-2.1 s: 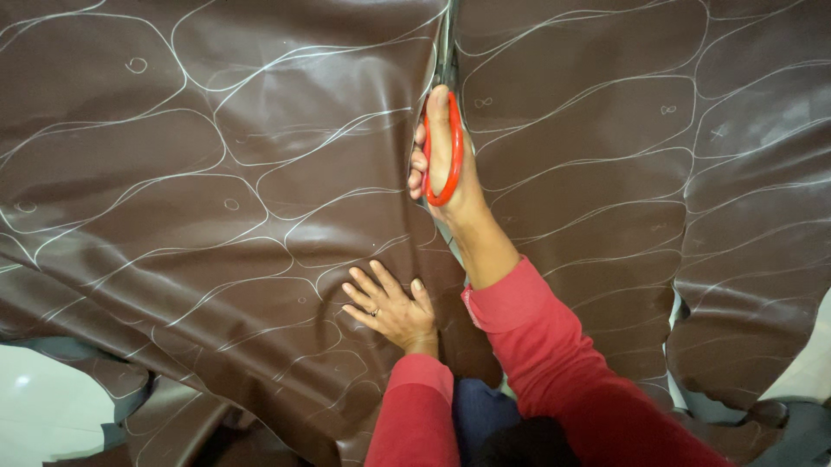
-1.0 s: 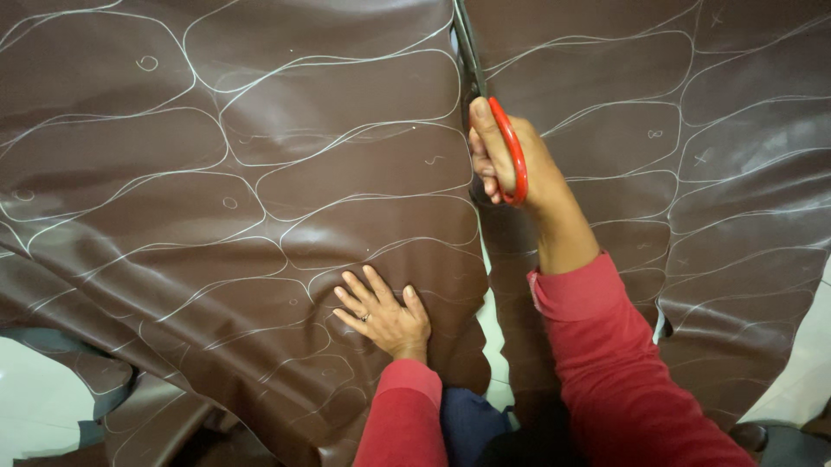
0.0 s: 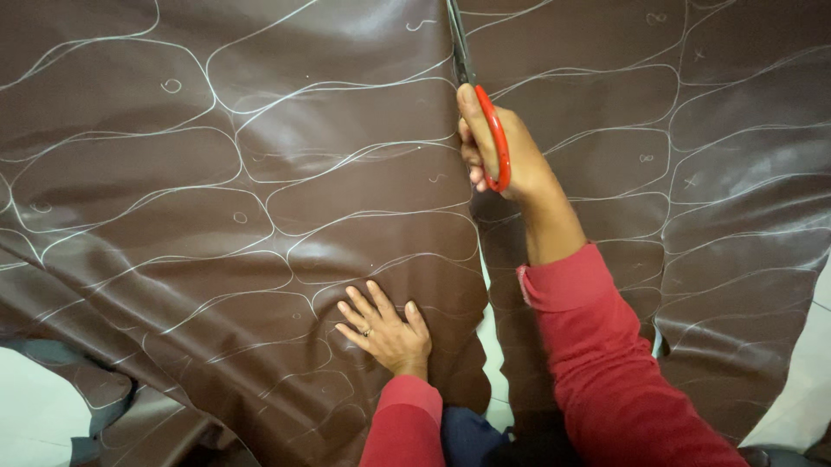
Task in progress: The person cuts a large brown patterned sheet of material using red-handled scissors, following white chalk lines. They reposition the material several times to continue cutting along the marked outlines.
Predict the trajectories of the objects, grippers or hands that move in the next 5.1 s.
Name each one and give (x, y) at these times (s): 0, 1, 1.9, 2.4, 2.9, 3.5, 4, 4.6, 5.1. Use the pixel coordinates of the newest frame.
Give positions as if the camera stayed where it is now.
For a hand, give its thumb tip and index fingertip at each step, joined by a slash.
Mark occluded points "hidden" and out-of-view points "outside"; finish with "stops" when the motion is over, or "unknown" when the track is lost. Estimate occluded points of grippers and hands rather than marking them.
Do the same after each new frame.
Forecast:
red-handled scissors: (475, 93) (471, 101) (647, 456) (608, 429) (562, 417) (560, 353) (675, 359) (699, 359) (717, 258)
large brown chalk-marked sheet: (377, 213) (377, 213) (377, 213) (455, 240) (479, 223) (364, 143) (365, 182) (435, 195) (442, 194)
left hand: (411, 290)/(363, 268) (411, 291)/(364, 270) (366, 256)/(313, 236) (371, 220)/(294, 193) (378, 236)/(288, 178) (418, 331)/(414, 302) (476, 282)/(481, 235) (592, 283)/(611, 252) (590, 331)/(618, 290)
right hand: (460, 74)/(463, 140) (449, 89)/(448, 139) (628, 432)/(647, 453) (587, 406)/(611, 424) (599, 413)/(573, 411) (543, 355)/(554, 357) (648, 345)/(698, 327) (677, 347)/(714, 346) (692, 220)/(784, 210)

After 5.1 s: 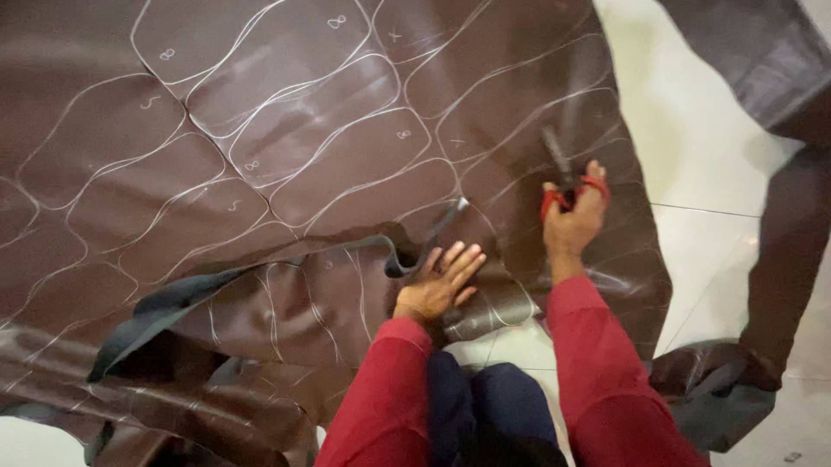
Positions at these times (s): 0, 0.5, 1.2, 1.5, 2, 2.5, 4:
red-handled scissors: (569, 185) (583, 184) (598, 187) (540, 275) (493, 223) (490, 223) (483, 207)
large brown chalk-marked sheet: (312, 201) (343, 247) (343, 247) (365, 271) (371, 272) (375, 267) (374, 256)
left hand: (490, 281)/(501, 238) (527, 361)/(544, 340) (461, 222)/(421, 185) (474, 225)/(455, 204) (470, 240)/(458, 236) (462, 246)/(450, 246) (455, 247)/(446, 250)
right hand: (540, 155)/(609, 123) (557, 162)/(611, 138) (566, 171)/(597, 138) (518, 270)/(508, 280) (465, 210)/(463, 240) (472, 222)/(484, 248) (481, 204)/(476, 238)

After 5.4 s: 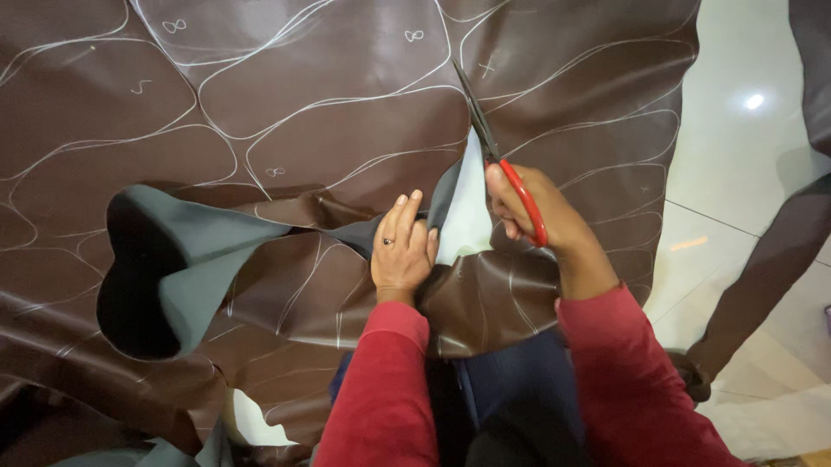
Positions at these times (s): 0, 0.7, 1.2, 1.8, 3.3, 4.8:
red-handled scissors: (501, 163) (487, 150) (492, 134) (489, 115) (462, 64) (456, 19)
large brown chalk-marked sheet: (338, 201) (339, 201) (335, 190) (335, 184) (330, 175) (322, 156)
left hand: (440, 216)/(428, 216) (447, 223)/(432, 221) stops
right hand: (492, 168)/(501, 205) (484, 153)/(485, 195) (486, 135)/(489, 176) (483, 121)/(495, 166) (462, 53)/(450, 109) (441, 3)/(440, 75)

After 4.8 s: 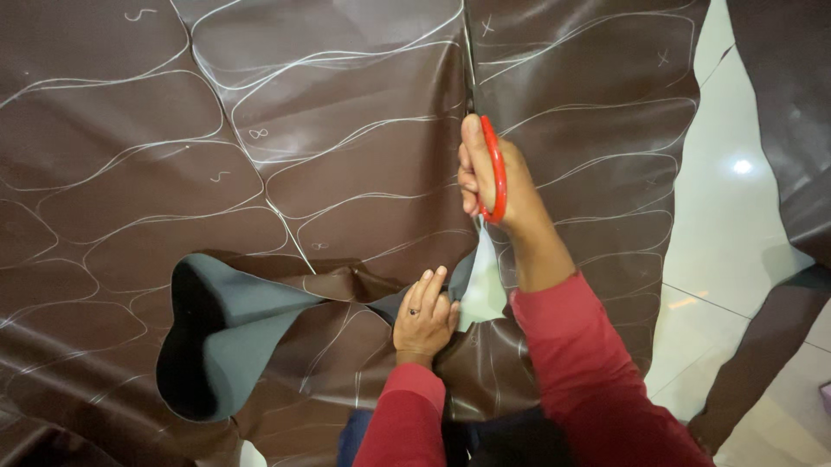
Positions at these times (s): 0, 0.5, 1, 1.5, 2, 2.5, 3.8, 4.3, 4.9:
red-handled scissors: (480, 122) (487, 97) (498, 72) (502, 46) (483, 30) (459, 28) outside outside (471, 95)
large brown chalk-marked sheet: (348, 218) (349, 209) (348, 205) (347, 203) (344, 199) (343, 198) (338, 190) stops
right hand: (469, 111)/(463, 163) (466, 74)/(464, 138) (472, 47)/(483, 122) (477, 23)/(504, 99) outside/(460, 76) outside/(431, 60) outside/(458, 42) outside/(455, 31) (431, 86)/(458, 125)

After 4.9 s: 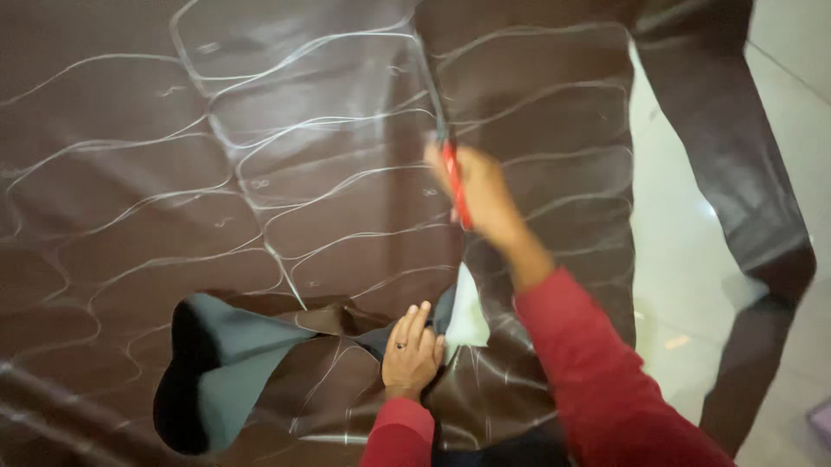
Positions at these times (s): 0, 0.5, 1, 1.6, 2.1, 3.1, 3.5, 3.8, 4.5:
red-handled scissors: (447, 148) (612, 441) (567, 393) (516, 414) (393, 440) (539, 350) (688, 164) (718, 133) (641, 178)
large brown chalk-marked sheet: (331, 228) (340, 215) (323, 213) (272, 207) (229, 178) (199, 182) (229, 182) (368, 165) (368, 165)
left hand: (447, 320)/(434, 322) (432, 313)/(418, 312) (442, 327)/(412, 266) (335, 298)/(311, 279) (279, 337)/(273, 321) (316, 419)/(308, 401) (470, 371)/(432, 370) (426, 193)/(358, 135) (523, 152)/(484, 94)
right hand: (412, 141)/(437, 174) (592, 400)/(591, 427) (559, 371)/(560, 370) (523, 386)/(519, 359) (410, 416)/(394, 418) (533, 373)/(549, 345) (651, 153)/(695, 138) (678, 112)/(741, 83) (623, 166)/(606, 172)

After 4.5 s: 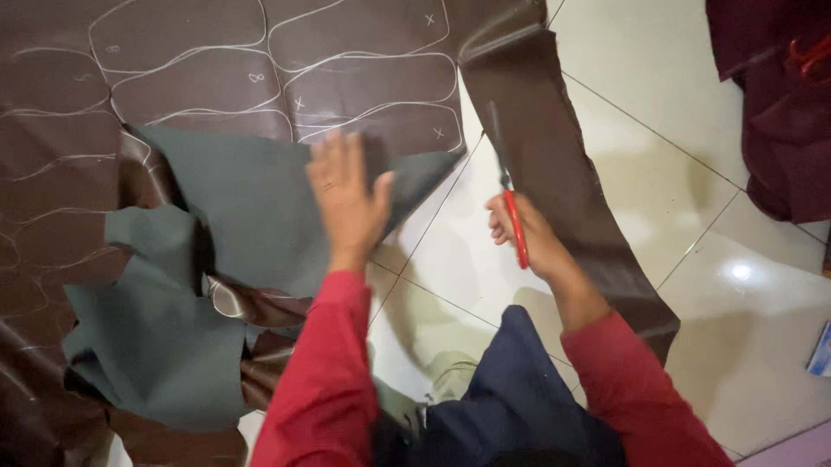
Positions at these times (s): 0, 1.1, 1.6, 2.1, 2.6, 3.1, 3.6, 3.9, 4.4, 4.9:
red-handled scissors: (510, 197) (481, 126) (480, 122) (478, 102) (477, 92) (475, 86) (477, 73) (492, 77) (498, 164) (586, 207)
left hand: (400, 161)/(353, 106) (454, 203)/(453, 167) (456, 203)/(457, 169) (459, 204)/(458, 169) (459, 205)/(458, 168) (458, 206)/(457, 169) (463, 213)/(462, 173) (469, 221)/(467, 183) (483, 229)/(478, 192) (473, 235)/(457, 197)
right hand: (486, 182)/(486, 190) (461, 106)/(466, 152) (462, 105)/(470, 152) (456, 79)/(464, 131) (455, 70)/(462, 122) (448, 63)/(461, 115) (458, 46)/(459, 105) (472, 58)/(468, 110) (458, 169)/(477, 159) (562, 221)/(590, 183)

